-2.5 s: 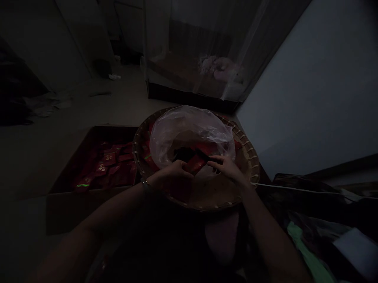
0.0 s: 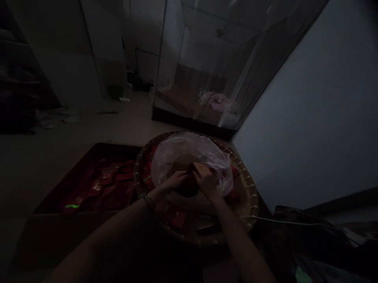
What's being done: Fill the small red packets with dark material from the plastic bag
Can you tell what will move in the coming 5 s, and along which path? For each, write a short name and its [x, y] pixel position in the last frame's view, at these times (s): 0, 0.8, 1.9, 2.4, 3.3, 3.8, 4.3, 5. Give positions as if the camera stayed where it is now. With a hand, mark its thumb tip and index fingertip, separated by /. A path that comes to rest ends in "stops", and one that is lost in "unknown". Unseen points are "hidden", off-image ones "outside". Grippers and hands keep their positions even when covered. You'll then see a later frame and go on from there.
small red packet: [191, 173] [191, 174] [182, 170] [180, 171] [184, 174] stops
right hand: [194, 171]/[191, 165] [196, 172]/[193, 176] [188, 179]/[185, 174] [184, 181]/[180, 179] [192, 170]/[190, 166] [193, 170]/[188, 166] [189, 172]/[187, 167] [189, 175]/[188, 174]

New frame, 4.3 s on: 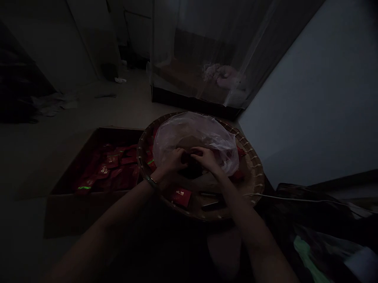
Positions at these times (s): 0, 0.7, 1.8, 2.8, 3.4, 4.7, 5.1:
small red packet: [187, 156] [188, 157] [195, 158] [191, 163] [195, 163] [195, 165] [193, 157]
left hand: [186, 163]/[187, 156] [190, 164]/[189, 153] [190, 170]/[190, 167] [196, 173]/[193, 170] [196, 175]/[195, 171] [194, 173]/[193, 174] [193, 164]/[191, 162]
right hand: [193, 155]/[191, 150] [193, 157]/[192, 156] [204, 150]/[202, 151] [195, 158]/[196, 159] [206, 158]/[202, 159] [197, 167]/[193, 164] [207, 153]/[206, 152]

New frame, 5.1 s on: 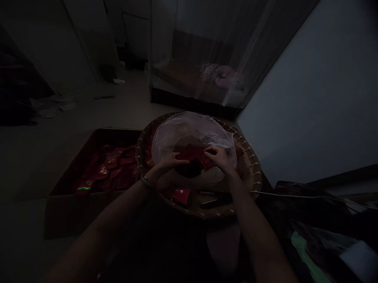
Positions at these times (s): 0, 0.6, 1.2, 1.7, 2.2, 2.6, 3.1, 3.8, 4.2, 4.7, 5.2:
black corded heat sealer: [213, 200] [213, 200] [215, 194] [213, 163] [217, 159] [213, 162] [210, 164] [217, 204] [214, 198] stops
small red packet: [191, 156] [189, 161] [189, 158] [198, 164] [200, 162] [198, 165] [197, 166] [189, 168] [187, 177] [176, 186] [167, 175]
left hand: [191, 162]/[190, 161] [192, 168]/[191, 167] [195, 164]/[192, 163] [203, 173]/[200, 169] [199, 175]/[196, 172] [201, 177]/[197, 173] [201, 167]/[200, 167] [194, 156]/[193, 158] [192, 167]/[192, 172] [189, 188]/[190, 188] [182, 162]/[185, 160]
right hand: [205, 152]/[204, 151] [196, 155]/[195, 156] [215, 202]/[206, 187] [210, 168]/[210, 160] [211, 163]/[211, 156] [207, 166]/[208, 159] [207, 168]/[207, 162] [221, 206]/[215, 197] [194, 172]/[195, 178] [206, 163]/[207, 159] [206, 163]/[207, 161]

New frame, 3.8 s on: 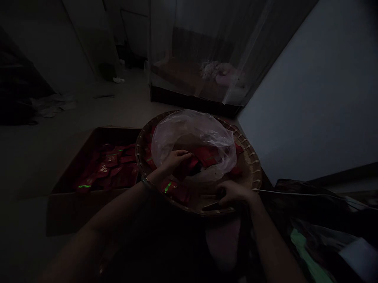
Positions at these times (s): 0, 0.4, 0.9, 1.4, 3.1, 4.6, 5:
black corded heat sealer: [216, 201] [213, 195] [213, 195] [213, 195] [210, 193] [213, 172] [224, 193]
small red packet: [188, 166] [186, 174] [175, 184] [166, 172] [188, 166] [195, 178] [179, 182]
left hand: [193, 154]/[192, 156] [191, 165]/[191, 169] [188, 185]/[189, 186] [180, 160]/[184, 158] [190, 175]/[190, 172] [196, 186]/[194, 184] [174, 187]/[177, 185]
right hand: [220, 203]/[214, 194] [193, 170]/[194, 176] [206, 161]/[207, 157] [205, 161]/[207, 159] [212, 199]/[205, 187] [209, 176]/[207, 172] [230, 200]/[224, 190]

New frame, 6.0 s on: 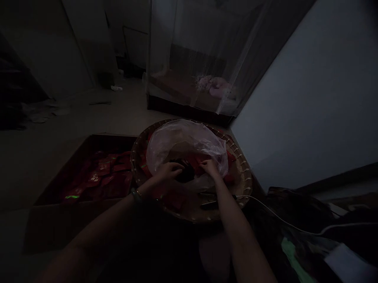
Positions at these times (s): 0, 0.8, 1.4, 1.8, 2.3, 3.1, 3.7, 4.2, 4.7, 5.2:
small red packet: [199, 165] [193, 151] [199, 153] [200, 149] [193, 156] [190, 158] [183, 162] [178, 161] stops
left hand: [181, 171]/[184, 169] [194, 155]/[196, 155] [198, 157]/[201, 154] [198, 154]/[200, 154] [192, 159]/[194, 161] [185, 167]/[189, 153] [180, 169]/[182, 161] [178, 165]/[179, 156] stops

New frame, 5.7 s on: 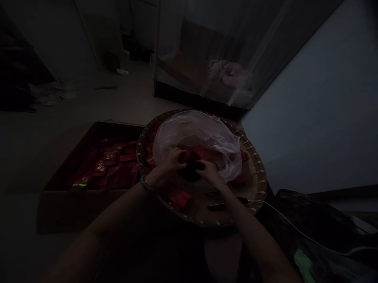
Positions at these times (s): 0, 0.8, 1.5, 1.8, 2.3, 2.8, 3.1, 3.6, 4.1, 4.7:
small red packet: [186, 157] [187, 158] [185, 157] [186, 158] [187, 158] [188, 158] [191, 159] [191, 159] [194, 163] [195, 168]
left hand: [186, 163]/[188, 153] [187, 165]/[189, 157] [186, 162]/[187, 153] [186, 163]/[188, 154] [186, 164]/[189, 155] [188, 165]/[190, 154] [188, 170]/[190, 161] [189, 171]/[190, 163] [192, 173]/[193, 167] [199, 178]/[197, 173]
right hand: [197, 170]/[193, 163] [197, 153]/[195, 147] [190, 176]/[186, 171] [195, 175]/[189, 169] [198, 155]/[198, 153] [190, 161]/[191, 159] [197, 158]/[197, 160] [200, 155]/[201, 157] [201, 162]/[204, 162] [197, 167]/[198, 168]

